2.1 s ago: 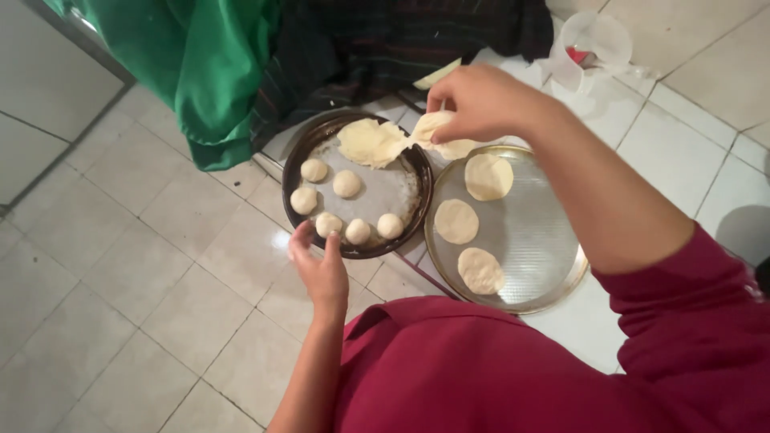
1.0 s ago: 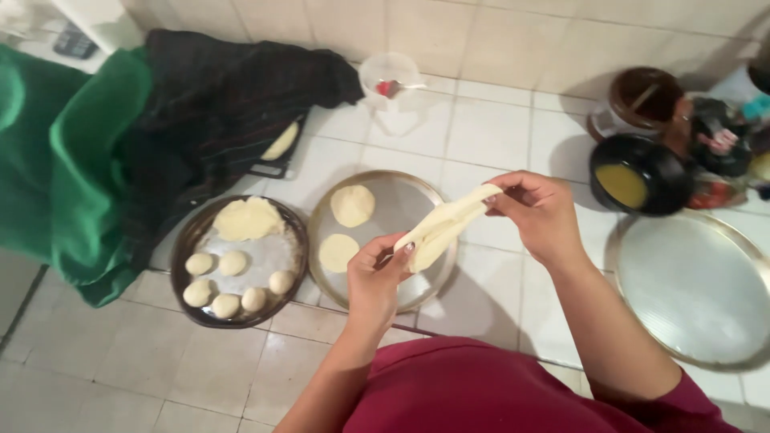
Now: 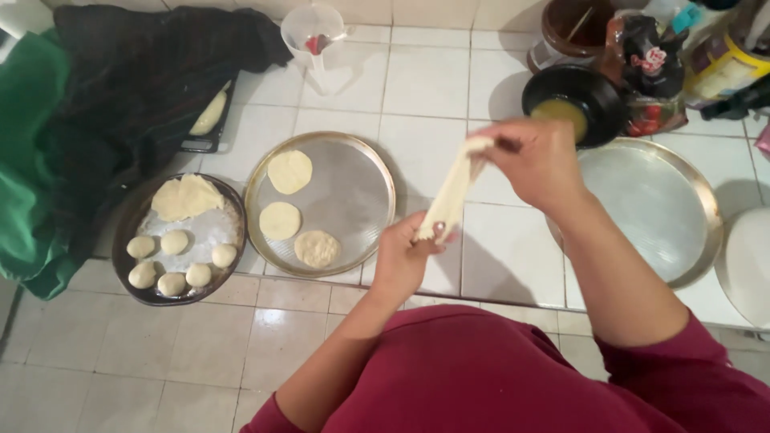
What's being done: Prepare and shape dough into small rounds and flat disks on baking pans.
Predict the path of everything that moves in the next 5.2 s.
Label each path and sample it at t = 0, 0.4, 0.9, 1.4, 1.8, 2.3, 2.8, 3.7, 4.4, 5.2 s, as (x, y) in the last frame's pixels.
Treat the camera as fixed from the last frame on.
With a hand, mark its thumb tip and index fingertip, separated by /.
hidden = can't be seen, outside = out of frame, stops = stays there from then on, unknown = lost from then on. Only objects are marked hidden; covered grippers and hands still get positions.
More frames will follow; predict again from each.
pale dough piece: (454, 192) (421, 221) (409, 208) (410, 199) (411, 191) hidden hidden (249, 253) (177, 300) (225, 245)
left hand: (441, 233)/(450, 223) (419, 222)/(429, 202) (412, 224)/(420, 185) (336, 193)/(430, 160) (290, 195)/(424, 145) (296, 192)/(415, 147) (336, 221)/(431, 182) (116, 284)/(208, 217) (36, 304)/(122, 228) outside/(19, 265)
right hand: (475, 165)/(463, 152) (470, 231)/(464, 217) (430, 222)/(421, 210) (401, 234)/(389, 216) (398, 212)/(378, 179) (388, 245)/(364, 228) (391, 218)/(374, 203) (178, 291)/(152, 262) (70, 339)/(40, 311) (190, 261)/(187, 242)

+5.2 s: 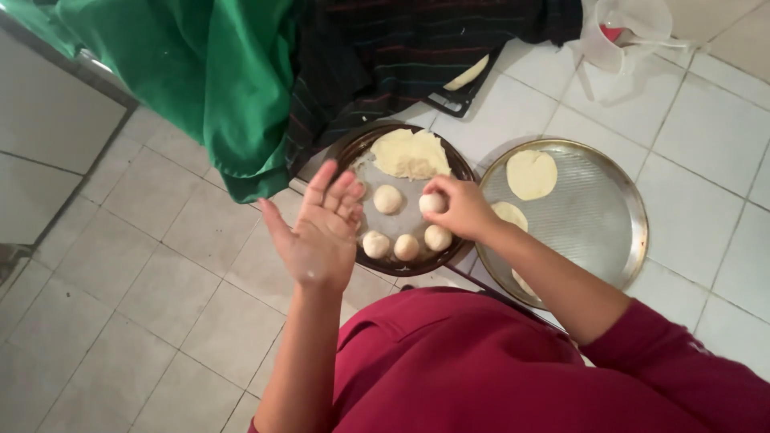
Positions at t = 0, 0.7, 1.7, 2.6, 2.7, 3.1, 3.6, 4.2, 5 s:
pale dough piece: (422, 155) (429, 158) (418, 150) (491, 165) (498, 180) (554, 142) (651, 207) (762, 250) outside
left hand: (258, 202)/(332, 164) (370, 196)/(385, 192) (396, 164)/(391, 139) (423, 162)/(469, 132) (470, 176)/(487, 148) (504, 171)/(500, 160) (607, 204)/(624, 203) (718, 270)/(721, 258) outside
right hand: (424, 215)/(426, 194) (426, 170)/(446, 154) (422, 145)/(415, 126) (533, 181)/(503, 146) (542, 182)/(504, 147) (616, 104)/(639, 61) (696, 183)/(713, 169) outside outside

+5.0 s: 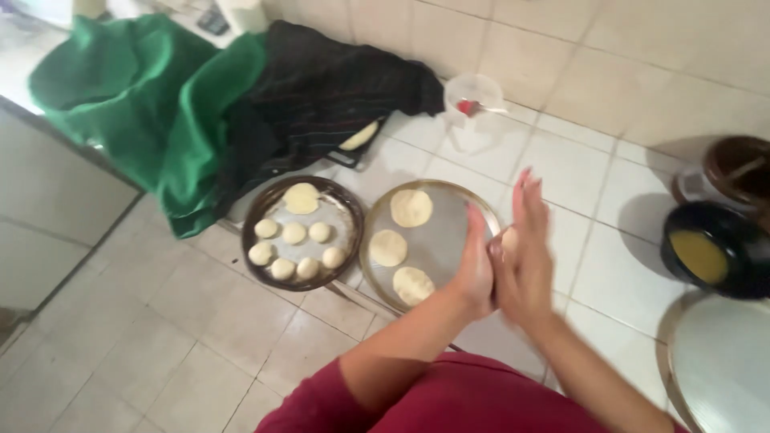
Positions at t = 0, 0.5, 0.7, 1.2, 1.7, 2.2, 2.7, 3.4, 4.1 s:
pale dough piece: (509, 244) (483, 220) (420, 230) (365, 215) (306, 198) (325, 223) (305, 226) (280, 243) (282, 204)
pale dough piece: (301, 198) (301, 198) (301, 198) (301, 198) (301, 198) (301, 198) (301, 198) (301, 198) (311, 214)
left hand: (457, 202)/(532, 213) (395, 179)/(488, 178) (378, 174)/(469, 163) (333, 178)/(447, 171) (250, 197)/(355, 167) (278, 184)/(358, 163) (299, 198)/(363, 188) (259, 226)/(321, 210) (235, 246)/(253, 241)
right hand: (505, 233)/(516, 182) (452, 234)/(458, 185) (425, 252)/(408, 228) (407, 225)/(412, 215) (314, 218)/(304, 194) (336, 229)/(326, 204) (300, 230)/(288, 205) (279, 262)/(272, 226) (308, 212)/(324, 207)

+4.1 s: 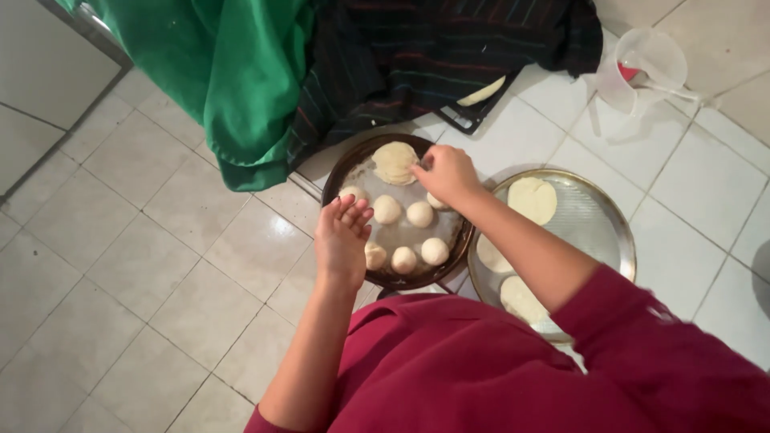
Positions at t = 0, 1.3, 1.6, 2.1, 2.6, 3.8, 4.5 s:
pale dough piece: (396, 162) (407, 161) (431, 169) (440, 209) (456, 227) (466, 174) (503, 208)
left hand: (335, 203)/(352, 199) (416, 178)/(414, 160) (421, 202)/(429, 193) (432, 209)/(443, 201) (450, 208)/(467, 189) (341, 149)/(481, 107) (396, 166)/(543, 159)
right hand: (410, 171)/(426, 166) (421, 160)/(414, 150) (456, 118)/(449, 113) (463, 200)/(459, 182) (478, 219)/(473, 191) (466, 207)/(454, 170) (471, 200)/(477, 166)

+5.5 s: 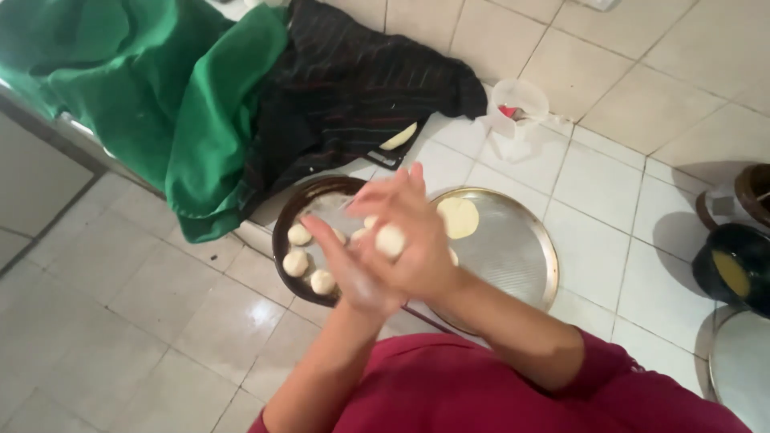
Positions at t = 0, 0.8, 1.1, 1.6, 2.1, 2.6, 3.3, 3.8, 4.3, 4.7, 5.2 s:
pale dough piece: (390, 241) (356, 270) (344, 289) (376, 234) (351, 247) (335, 217) (345, 195) stops
flat dough disk: (473, 306) (473, 306) (473, 306) (473, 306) (473, 306) (473, 306) (473, 306) (480, 288) (571, 302) (633, 348) (621, 339)
left hand: (288, 217)/(391, 171) (234, 221)/(353, 163) (254, 222)/(365, 166) (296, 218)/(381, 186) (275, 220)/(320, 211) (250, 238)/(271, 228) (385, 250)/(393, 255) (439, 275)/(439, 272) (524, 328)/(521, 321) (575, 363)/(571, 341) (555, 399)/(565, 361)
right hand: (364, 243)/(361, 221) (335, 313)/(323, 289) (334, 309)/(325, 298) (348, 237)/(339, 212) (340, 257)/(334, 233) (334, 221)/(326, 206) (475, 304)/(484, 289) (475, 301)/(481, 291) (535, 339)/(536, 308) (586, 375)/(583, 363) (568, 403)/(580, 364)

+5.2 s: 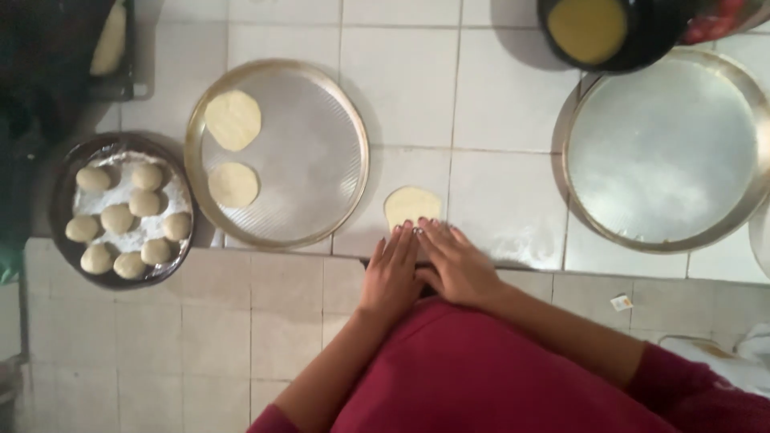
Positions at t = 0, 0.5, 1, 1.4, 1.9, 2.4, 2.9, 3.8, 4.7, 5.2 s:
flat dough disk: (413, 210) (401, 220) (405, 217) (408, 222) (407, 219) (405, 219) (405, 216) (403, 226) (404, 217) (402, 215)
left hand: (418, 268)/(413, 228) (411, 262)/(411, 228) (419, 248)/(409, 202) (403, 258)/(387, 215) (408, 267)/(398, 221) (404, 267)/(400, 217) (410, 263)/(405, 211) (406, 268)/(393, 226) (420, 284)/(402, 233) (400, 275)/(383, 225)
right hand: (418, 276)/(420, 229) (406, 260)/(413, 225) (394, 275)/(410, 209) (424, 265)/(431, 211) (393, 291)/(409, 222) (395, 284)/(405, 219) (400, 266)/(415, 209) (388, 279)/(397, 221) (399, 290)/(412, 221) (380, 283)/(384, 218)

